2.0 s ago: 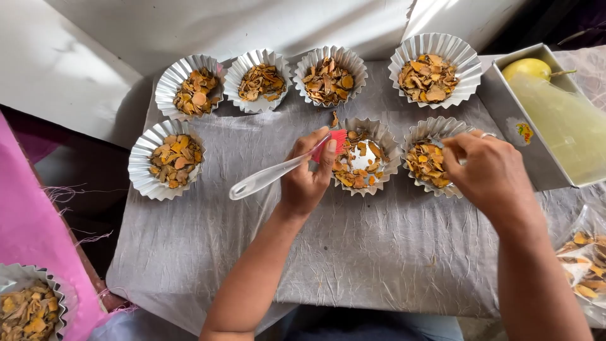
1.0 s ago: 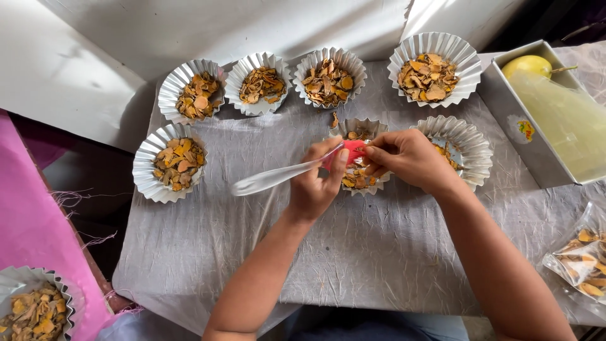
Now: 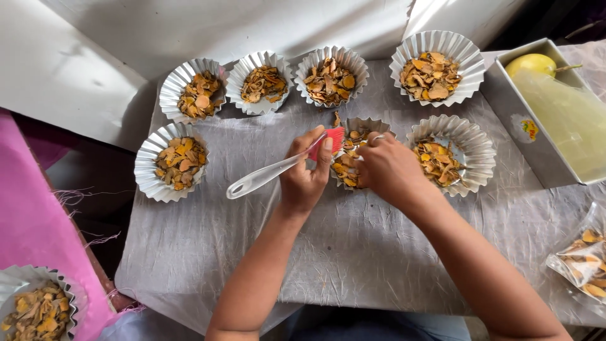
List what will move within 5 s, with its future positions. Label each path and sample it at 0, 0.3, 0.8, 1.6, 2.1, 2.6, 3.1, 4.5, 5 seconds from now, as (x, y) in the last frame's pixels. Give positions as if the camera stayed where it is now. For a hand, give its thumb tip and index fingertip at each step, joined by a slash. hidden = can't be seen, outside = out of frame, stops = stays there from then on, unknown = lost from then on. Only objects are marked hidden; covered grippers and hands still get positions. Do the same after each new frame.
red silicone brush with clear handle: (287, 164) (284, 169) (309, 171) (296, 162) (302, 191) (288, 178) (285, 173) (291, 163) (291, 163)
left hand: (329, 141)/(322, 127) (333, 146)/(326, 132) (348, 153)/(345, 140) (335, 144)/(330, 131) (350, 163)/(346, 152) (331, 153)/(324, 137) (329, 147)/(322, 135) (332, 147)/(326, 132) (334, 143)/(327, 130)
right hand: (358, 165)/(360, 162) (355, 155)/(358, 157) (380, 156)/(381, 153) (357, 165)/(364, 164) (371, 148)/(370, 147) (430, 150)/(443, 136) (355, 159)/(360, 147) (468, 143)/(462, 129) (357, 180)/(365, 162)

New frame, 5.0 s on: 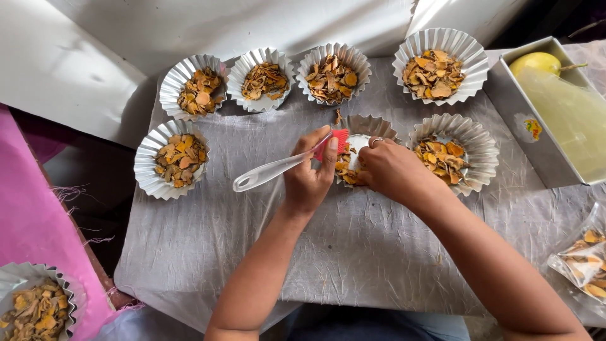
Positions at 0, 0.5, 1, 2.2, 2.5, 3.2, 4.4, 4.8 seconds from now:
red silicone brush with clear handle: (292, 161) (288, 170) (293, 162) (316, 160) (320, 170) (298, 161) (291, 155) (282, 154)
pinch of dried turmeric slices: hidden hidden hidden hidden hidden (360, 163) (388, 141) (431, 154)
left hand: (336, 142)/(328, 128) (341, 152)/(333, 138) (337, 147)/(332, 133) (347, 148)/(345, 136) (358, 156)/(355, 144) (338, 143)/(333, 130) (336, 140)/(330, 128) (326, 139)/(319, 124)
right hand: (358, 179)/(366, 161) (365, 137)/(363, 132) (422, 145)/(416, 133) (366, 146)/(361, 137) (369, 148)/(368, 133) (363, 172)/(362, 157) (390, 137)/(391, 128) (419, 133)/(424, 121)

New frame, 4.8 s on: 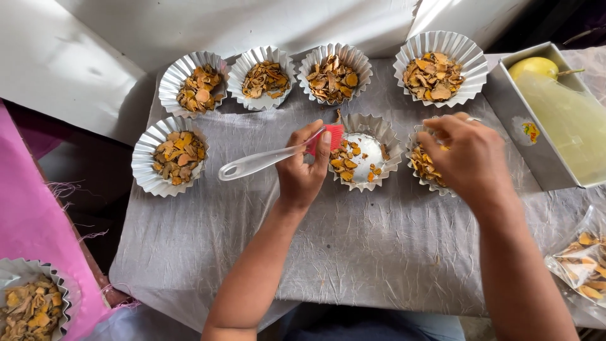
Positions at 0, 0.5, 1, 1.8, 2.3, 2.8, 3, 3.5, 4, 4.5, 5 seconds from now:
red silicone brush with clear handle: (283, 153) (281, 155) (301, 160) (279, 150) (268, 150) (272, 150) (272, 149) (287, 159) (300, 156) (336, 147) (368, 120)
left hand: (328, 139)/(321, 124) (326, 135)/(318, 121) (343, 144)/(337, 130) (326, 138)/(319, 123) (310, 127)/(302, 117) (314, 127)/(306, 116) (315, 127)/(306, 115) (341, 146)/(333, 133) (343, 144)/(338, 133) (377, 157)/(371, 146) (402, 145)/(397, 136)
right hand: (420, 134)/(425, 124) (354, 159)/(353, 155) (361, 143)/(358, 135) (455, 154)/(445, 142) (341, 168)/(339, 141) (341, 165)/(343, 145) (345, 159)/(344, 151) (361, 144)/(359, 134) (383, 147)/(378, 134) (402, 173)/(397, 157) (397, 174)/(393, 172)

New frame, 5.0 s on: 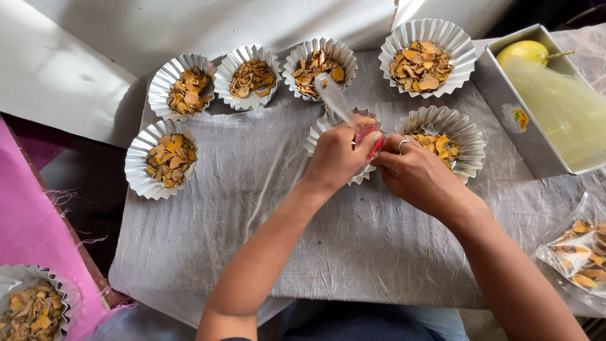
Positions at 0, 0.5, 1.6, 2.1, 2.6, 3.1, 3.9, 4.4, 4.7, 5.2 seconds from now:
red silicone brush with clear handle: (348, 116) (329, 112) (256, 138) (259, 154) (265, 152) (317, 145) (250, 141) (250, 141) (247, 141) (244, 140)
left hand: (383, 139)/(379, 130) (356, 144)/(349, 147) (293, 125)/(289, 117) (308, 138)/(301, 125) (312, 136)/(305, 125) (339, 142)/(334, 134) (289, 126)/(284, 114) (288, 125)/(284, 117) (284, 124)/(281, 116) (282, 122)/(279, 115)
right hand: (380, 168)/(376, 166) (381, 169)/(379, 170) (326, 147)/(334, 136) (342, 134)/(343, 130) (362, 122)/(363, 117) (430, 128)/(427, 120) (324, 155)/(327, 140) (320, 150)/(325, 146) (322, 152)/(324, 151) (327, 149)/(329, 147)

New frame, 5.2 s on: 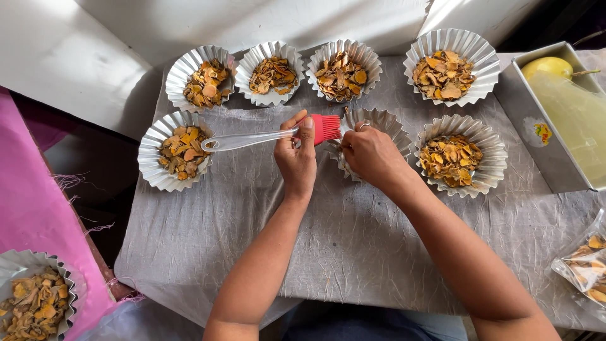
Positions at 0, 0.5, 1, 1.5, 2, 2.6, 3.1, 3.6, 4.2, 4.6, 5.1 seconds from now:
red silicone brush with clear handle: (272, 136) (290, 144) (285, 143) (275, 139) (298, 69) (301, 68) (301, 72) (301, 72) (302, 66) (263, 40) (311, 120)
fluted foil cup: (371, 145) (371, 145) (371, 145) (371, 145) (367, 172) (366, 184) (367, 185) (367, 185) (364, 185) (372, 147) (379, 148)
small dried turmeric piece: (346, 111) (346, 111) (346, 111) (346, 111) (346, 111) (346, 111) (344, 117) (382, 197) (367, 178) (361, 138) (386, 135)
left hand: (311, 122)/(306, 114) (331, 132)/(324, 120) (328, 132)/(324, 118) (314, 124)/(309, 113) (274, 82)/(279, 78) (292, 65)/(288, 56) (347, 119)/(341, 125) (378, 202)/(380, 197) (292, 82)/(291, 78) (274, 48)/(269, 48) (361, 131)/(339, 120)
right hand: (346, 151)/(348, 150) (368, 133)/(367, 129) (445, 135)/(448, 136) (405, 154)/(412, 143) (378, 213)/(368, 212) (378, 236)/(369, 224) (382, 237)/(378, 223) (386, 202)/(379, 194) (374, 180)/(368, 174) (363, 146)/(360, 145) (391, 131)/(378, 126)

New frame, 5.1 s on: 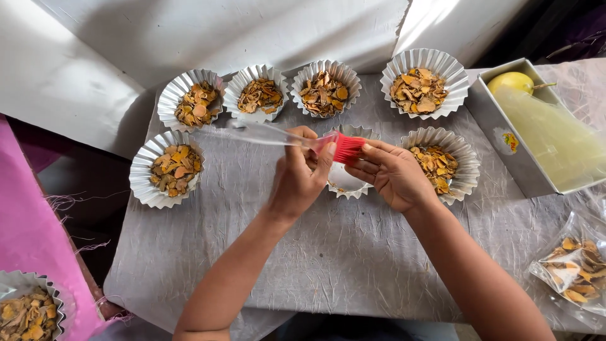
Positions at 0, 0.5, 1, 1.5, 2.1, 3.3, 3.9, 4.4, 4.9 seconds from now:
red silicone brush with clear handle: (284, 139) (307, 178) (301, 182) (304, 184) (309, 159) (296, 136) (271, 134) (292, 76) (293, 89)
small dried turmeric piece: (361, 150) (362, 146) (358, 145) (354, 156) (357, 163) (370, 177) (432, 156) hidden hidden
left hand: (334, 148)/(314, 137) (348, 163)/(336, 158) (336, 159)/(325, 157) (340, 158)/(329, 155) (339, 153)/(333, 148) (340, 158)/(328, 140) (307, 146)/(298, 130) (265, 106)/(273, 78) (263, 105)/(276, 85)
right hand: (364, 146)/(353, 142) (368, 145)/(359, 135) (366, 151)/(363, 143) (357, 165)/(364, 136) (364, 172)/(370, 132) (378, 191)/(369, 187) (433, 161)/(436, 146) (456, 166)/(459, 151) (458, 170)/(462, 155)

